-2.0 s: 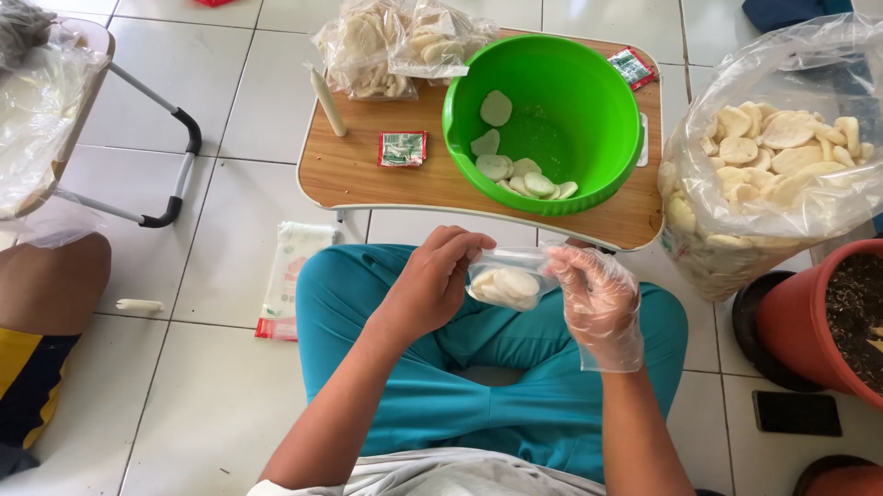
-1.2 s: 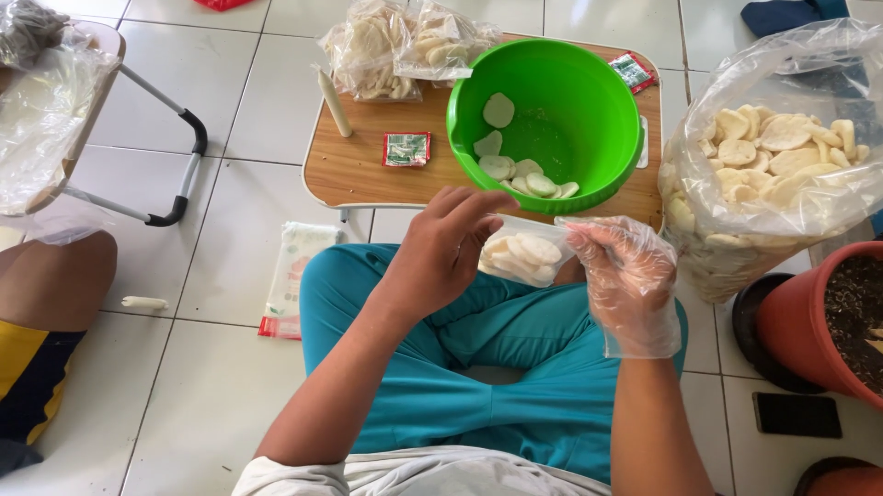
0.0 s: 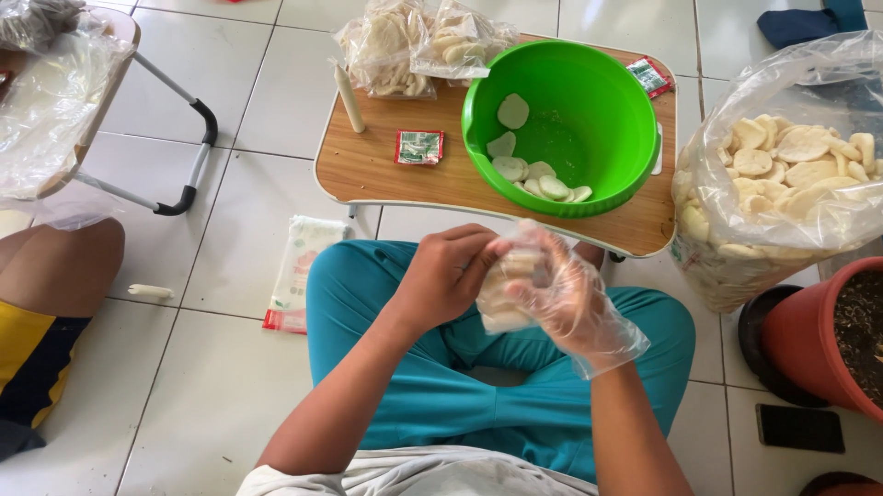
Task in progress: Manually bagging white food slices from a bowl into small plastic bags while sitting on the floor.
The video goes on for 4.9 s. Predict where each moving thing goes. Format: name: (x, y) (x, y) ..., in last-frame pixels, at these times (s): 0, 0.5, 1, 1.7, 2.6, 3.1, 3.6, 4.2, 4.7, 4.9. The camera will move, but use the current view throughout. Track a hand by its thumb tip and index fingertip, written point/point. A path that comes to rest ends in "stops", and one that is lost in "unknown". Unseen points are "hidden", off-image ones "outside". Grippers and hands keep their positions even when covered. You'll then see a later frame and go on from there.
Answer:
small plastic bag filled with white slices: (513, 285) (493, 288) (418, 108) (433, 63) (440, 98) (414, 92) (529, 17) (426, 86) (434, 146) (452, 131)
green plastic bowl: (560, 127) (560, 127) (568, 129) (588, 144) (584, 144) (585, 148) (599, 149) (593, 150) stops
left hand: (505, 244)/(514, 251) (468, 259)/(464, 260) (370, 125)/(379, 119) (377, 92)/(392, 82) (456, 125)/(411, 90) (389, 106)/(391, 96) (504, 34)/(501, 33) (402, 120)/(397, 112) (424, 164)/(421, 162) (443, 143)/(439, 141)
right hand: (495, 294)/(515, 241) (494, 311)/(501, 266) (615, 180)/(590, 232) (638, 202)/(635, 219) (629, 202)/(619, 229) (636, 203)/(628, 230) (659, 214)/(643, 218) (655, 206)/(645, 229) stops

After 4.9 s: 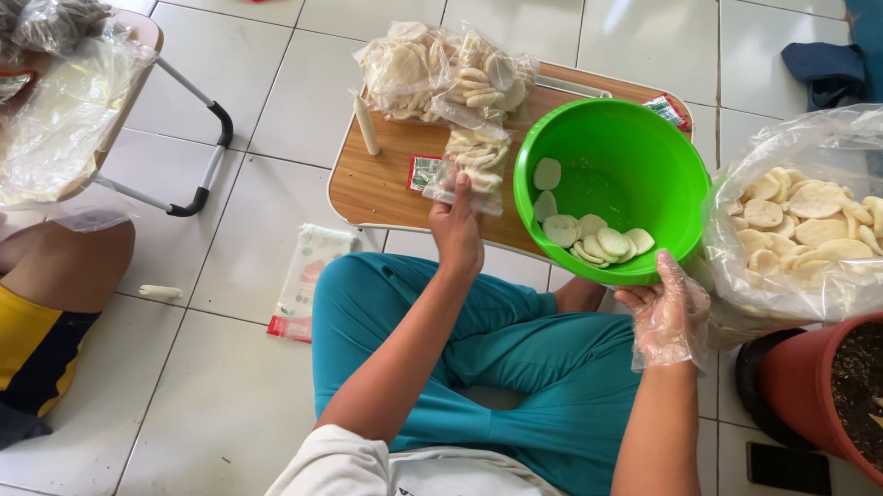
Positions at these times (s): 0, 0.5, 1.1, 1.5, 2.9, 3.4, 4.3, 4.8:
small plastic bag filled with white slices: (473, 164) (483, 162) (482, 168) (482, 168) (457, 165) (430, 160) (421, 165) (421, 165)
small red and green packet: (426, 174) (426, 174) (434, 179) (440, 180) (399, 256) (395, 245) (399, 239) (401, 248)
left hand: (462, 175)/(458, 169) (471, 188)/(443, 180) (464, 195)/(438, 176) (437, 211)/(425, 158) (415, 203)/(420, 201) (405, 188)/(407, 184) (399, 184)/(386, 167) (391, 188)/(373, 175)
right hand: (669, 248)/(656, 270) (674, 252)/(659, 274) (671, 256)/(661, 279) (645, 287)/(608, 340) (442, 204)/(437, 198) (466, 209)/(465, 205) (448, 235)/(461, 222) (571, 277)/(618, 251)

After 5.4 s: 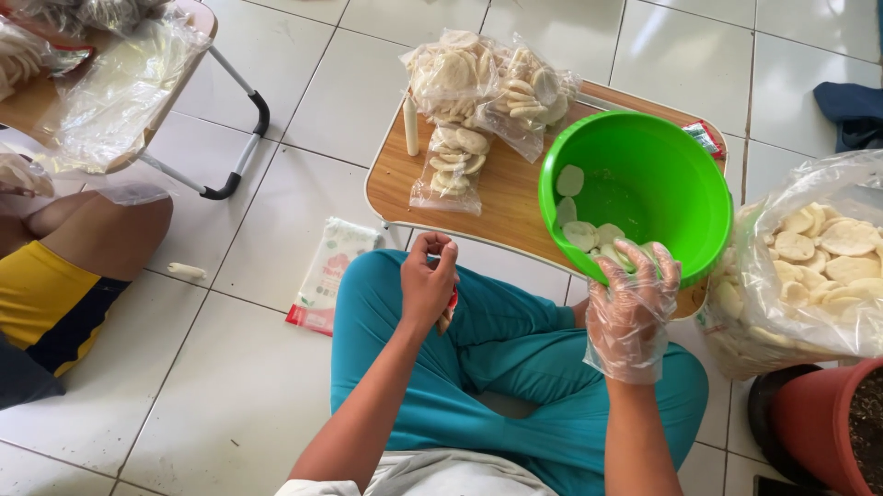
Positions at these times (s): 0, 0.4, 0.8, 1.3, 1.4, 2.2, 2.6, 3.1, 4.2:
green plastic bowl: (635, 198) (613, 189) stops
small red and green packet: (448, 306) (441, 278) (443, 293) (565, 323) (615, 316) (637, 286) stops
left hand: (450, 242)/(449, 241) (446, 214)/(453, 221) (438, 226)/(450, 237) (561, 279)/(566, 274) (553, 301)/(555, 281) (340, 339)/(341, 334) (315, 354)/(305, 333) (309, 352)/(306, 349) (271, 323)/(268, 323)
right hand: (590, 270)/(592, 260) (581, 266)/(581, 254) (568, 277)/(599, 252) (579, 339)/(586, 330) (633, 331)/(638, 339) (633, 320)/(645, 311) (526, 346)/(524, 334) (529, 330)/(532, 322) (518, 341)/(523, 328)

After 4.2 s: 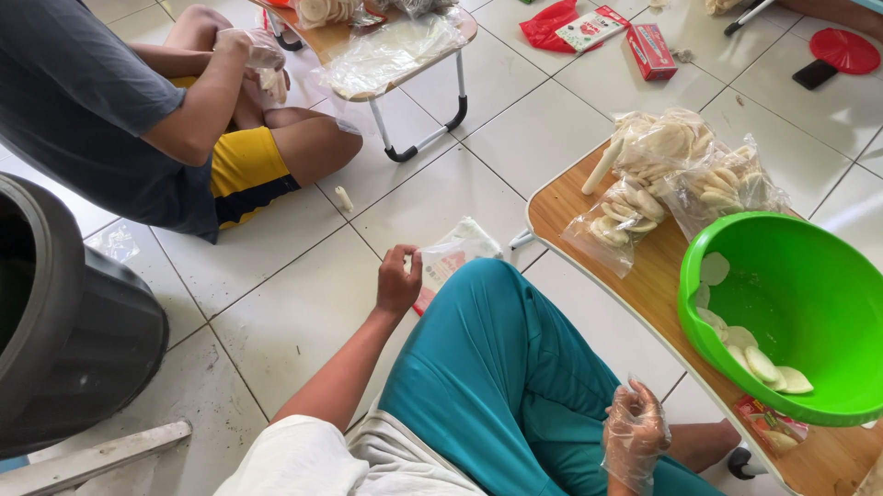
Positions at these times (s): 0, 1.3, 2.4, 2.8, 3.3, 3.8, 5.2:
small clear plastic bag: (439, 262) (455, 246) (681, 364) (600, 354) (656, 391) (674, 402) (644, 379)
left hand: (419, 254)/(415, 253) (433, 227)/(438, 225) (616, 313)/(627, 331) (601, 340)/(606, 346) (676, 419)/(647, 422) (682, 392)/(689, 408) (621, 382)/(632, 371)
right hand: (622, 392)/(631, 383) (626, 393)/(636, 385) (741, 439)/(708, 422) (661, 437)/(668, 463) (644, 421)/(678, 413) (676, 415)/(691, 420) (654, 400)/(659, 385)

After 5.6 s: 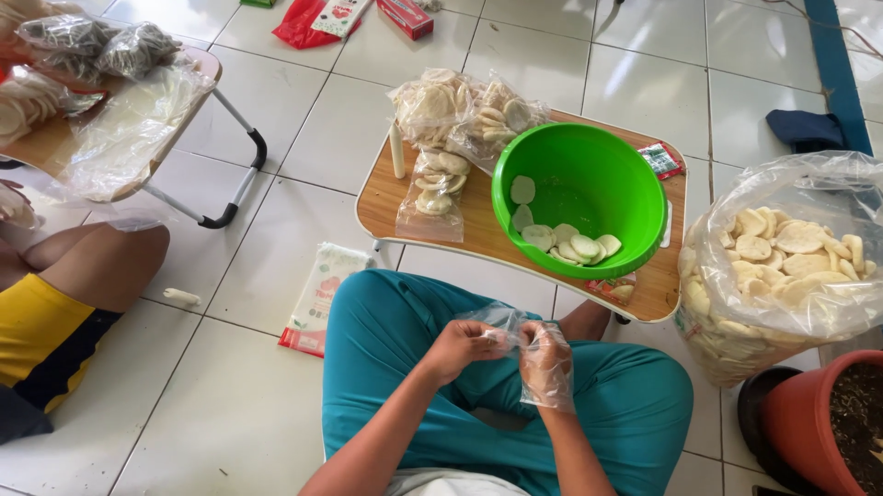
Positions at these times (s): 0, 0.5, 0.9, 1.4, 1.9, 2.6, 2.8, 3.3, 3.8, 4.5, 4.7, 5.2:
small clear plastic bag: (502, 328) (519, 325) (515, 305) (513, 319) (512, 313) (505, 318) (512, 320) (509, 326) (505, 325) (508, 320) (508, 320) (500, 329)
round white food slice: hidden hidden hidden hidden hidden hidden hidden hidden hidden (562, 214) (553, 275) (499, 324)
left hand: (499, 342)/(502, 340) (505, 334)/(499, 334) (487, 316)/(487, 320) (505, 325)/(506, 321) (493, 318)/(494, 312) (477, 315)/(485, 314) (504, 320)/(499, 315) (487, 305)/(487, 312) (478, 303)/(479, 310) (489, 308)/(500, 305) (493, 305)/(495, 306) (502, 311)/(502, 315)
right hand: (518, 333)/(518, 330) (528, 336)/(532, 335) (539, 314)/(538, 320) (518, 324)/(526, 328) (507, 321)/(520, 325) (524, 311)/(522, 318) (531, 310)/(530, 318) (553, 324)/(557, 310) (532, 200)/(547, 193) (566, 219)/(565, 198) (547, 279)/(554, 264) (508, 328)/(504, 322)

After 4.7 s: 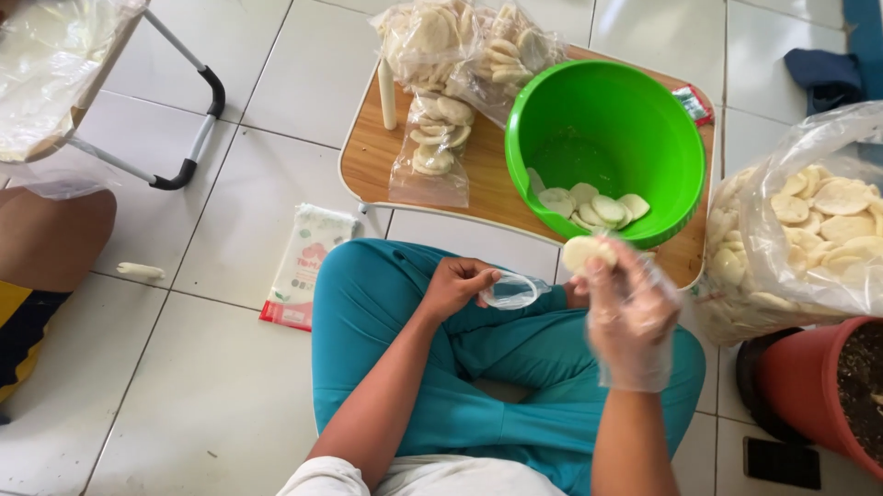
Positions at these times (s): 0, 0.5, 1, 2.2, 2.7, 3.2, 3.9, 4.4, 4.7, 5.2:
small clear plastic bag: (513, 291) (507, 302) (526, 287) (507, 291) (502, 285) (508, 289) (483, 286) (485, 283) (487, 279) (490, 274)
round white food slice: (588, 255) (507, 298) (523, 281) (486, 273) (475, 262) (478, 270) (464, 265) (462, 264) (462, 262) (461, 253)
round white food slice: hidden hidden hidden hidden hidden hidden hidden hidden (581, 138) (543, 262)
left hand: (497, 274)/(499, 275) (509, 282)/(508, 286) (514, 304)/(519, 265) (509, 281)/(499, 259) (484, 257)/(483, 256) (481, 266)/(492, 254) (464, 256)/(482, 255) (463, 255)/(482, 258) (462, 250)/(482, 253) (468, 252)/(474, 243)
right hand: (580, 259)/(590, 241) (516, 302)/(512, 295) (541, 279)/(542, 271) (520, 293)/(509, 288) (540, 298)/(543, 280) (629, 205)/(632, 185) (549, 181)/(555, 175) (548, 181)/(552, 173) (594, 130)/(587, 121) (552, 263)/(556, 259)

